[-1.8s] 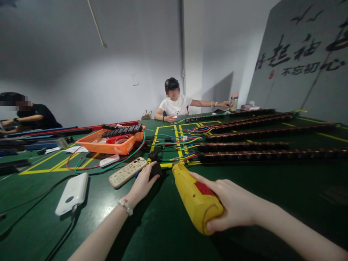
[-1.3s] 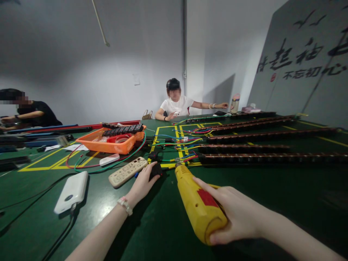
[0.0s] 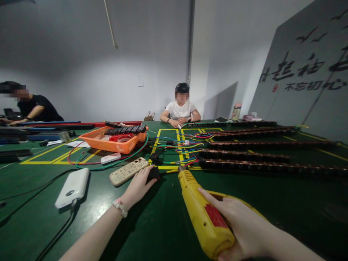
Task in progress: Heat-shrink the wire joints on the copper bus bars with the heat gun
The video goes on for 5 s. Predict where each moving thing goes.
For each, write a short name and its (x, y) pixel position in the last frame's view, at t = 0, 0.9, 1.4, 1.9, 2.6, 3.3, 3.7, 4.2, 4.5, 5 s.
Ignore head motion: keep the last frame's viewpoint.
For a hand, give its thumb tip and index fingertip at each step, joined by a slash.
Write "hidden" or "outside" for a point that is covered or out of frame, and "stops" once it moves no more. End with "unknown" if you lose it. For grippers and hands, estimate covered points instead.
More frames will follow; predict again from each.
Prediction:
yellow heat gun: (204, 215) (183, 216) (201, 205) (191, 211) (200, 204) (218, 228) (216, 229) (215, 230) (216, 233) (229, 238)
black module with yellow-sleeved wires: (154, 174) (154, 174) (154, 173) (154, 173) (154, 173) (171, 165) (173, 159) stops
black module with green-sleeved wire: (154, 158) (154, 158) (154, 158) (154, 158) (154, 158) (154, 158) (153, 158) (152, 157) (143, 157) (168, 171)
left hand: (156, 179)/(156, 166) (155, 179)/(156, 166) (156, 179)/(156, 166) (156, 178)/(157, 166) (156, 178)/(156, 166) (172, 170)/(173, 160) (165, 165)/(162, 155) (158, 162)/(153, 154) (152, 162)/(145, 150) (174, 178)/(170, 164)
right hand: outside/(199, 187) outside/(179, 188) (215, 238)/(196, 178) (205, 252)/(185, 181) (212, 238)/(196, 177) outside/(207, 200) outside/(207, 202) outside/(208, 203) outside/(209, 204) outside/(222, 210)

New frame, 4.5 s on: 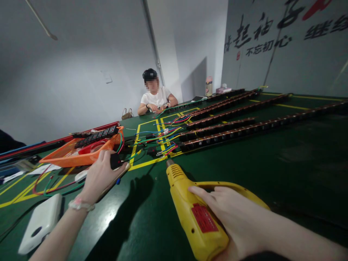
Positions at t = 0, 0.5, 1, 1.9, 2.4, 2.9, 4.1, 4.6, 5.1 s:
yellow heat gun: (197, 212) (209, 212) (209, 208) (183, 222) (194, 217) (199, 219) (188, 224) (201, 211) (203, 210)
black module with green-sleeved wire: (115, 161) (148, 167) (150, 167) (152, 167) (163, 165) (159, 166) stops
left hand: (128, 163)/(118, 153) (157, 170)/(150, 158) (157, 170)/(154, 163) (153, 166)/(147, 170) (158, 164)/(156, 160) (160, 170)/(160, 160) (158, 163)/(161, 159) stops
right hand: outside/(188, 187) outside/(201, 188) outside/(205, 186) outside/(181, 199) (214, 253)/(194, 199) outside/(197, 196) (213, 259)/(187, 204) outside/(201, 183) (207, 258)/(201, 183)

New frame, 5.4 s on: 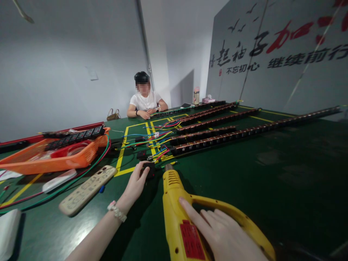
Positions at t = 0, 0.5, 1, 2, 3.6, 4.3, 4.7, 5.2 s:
yellow heat gun: (183, 221) (182, 220) (201, 212) (177, 224) (177, 225) (197, 215) (192, 216) (174, 226)
left hand: (149, 167)/(151, 163) (149, 167)/(152, 163) (150, 168)/(152, 164) (155, 174)/(152, 164) stops
right hand: (206, 242)/(182, 201) (197, 251)/(179, 196) (211, 259)/(200, 185) (199, 246)/(175, 208) (198, 242)/(175, 209) (205, 253)/(195, 188) (205, 247)/(191, 193) (197, 242)/(173, 209)

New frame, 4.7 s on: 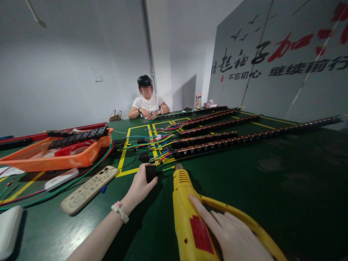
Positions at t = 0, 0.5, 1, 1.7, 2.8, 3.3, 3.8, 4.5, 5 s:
yellow heat gun: (194, 220) (176, 229) (185, 226) (197, 220) (197, 222) (203, 215) (184, 225) (194, 224) (196, 220)
left hand: (156, 177)/(153, 166) (156, 178)/(155, 167) (156, 178)/(154, 167) (157, 177)/(154, 166) (156, 178)/(154, 166) (155, 174)/(154, 167) (152, 170)/(155, 166) stops
right hand: (206, 253)/(194, 196) (198, 247)/(175, 212) (206, 254)/(182, 206) (207, 260)/(196, 195) outside/(193, 197) outside/(201, 189) (201, 254)/(181, 206) outside/(191, 201) outside/(193, 194)

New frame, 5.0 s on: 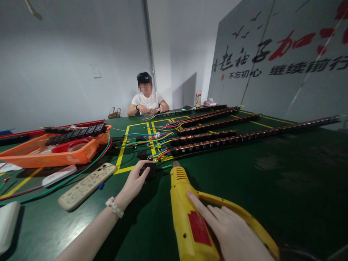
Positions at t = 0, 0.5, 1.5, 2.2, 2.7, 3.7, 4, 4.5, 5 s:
yellow heat gun: (192, 217) (174, 224) (199, 212) (176, 224) (182, 223) (179, 224) (174, 227) (199, 213) (196, 216)
right hand: outside/(190, 191) (188, 249)/(172, 206) outside/(198, 186) (189, 253)/(173, 203) outside/(180, 198) outside/(177, 201) (190, 259)/(172, 205) outside/(197, 185) outside/(195, 190)

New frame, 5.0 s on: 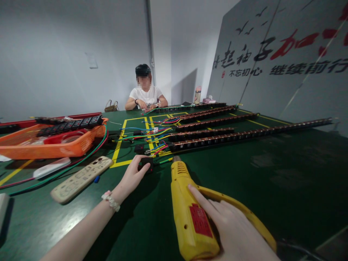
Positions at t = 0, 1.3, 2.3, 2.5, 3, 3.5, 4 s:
yellow heat gun: (193, 210) (195, 206) (172, 220) (175, 220) (194, 207) (193, 209) (173, 220)
left hand: (149, 163)/(149, 158) (152, 169)/(147, 154) (148, 168)/(145, 153) (148, 168)/(145, 153) (145, 168)/(142, 152) (143, 168)/(142, 153) (142, 168)/(143, 153)
right hand: outside/(193, 185) (199, 260)/(195, 181) (184, 251)/(169, 200) (191, 251)/(172, 199) outside/(190, 183) outside/(191, 184) (188, 254)/(170, 201)

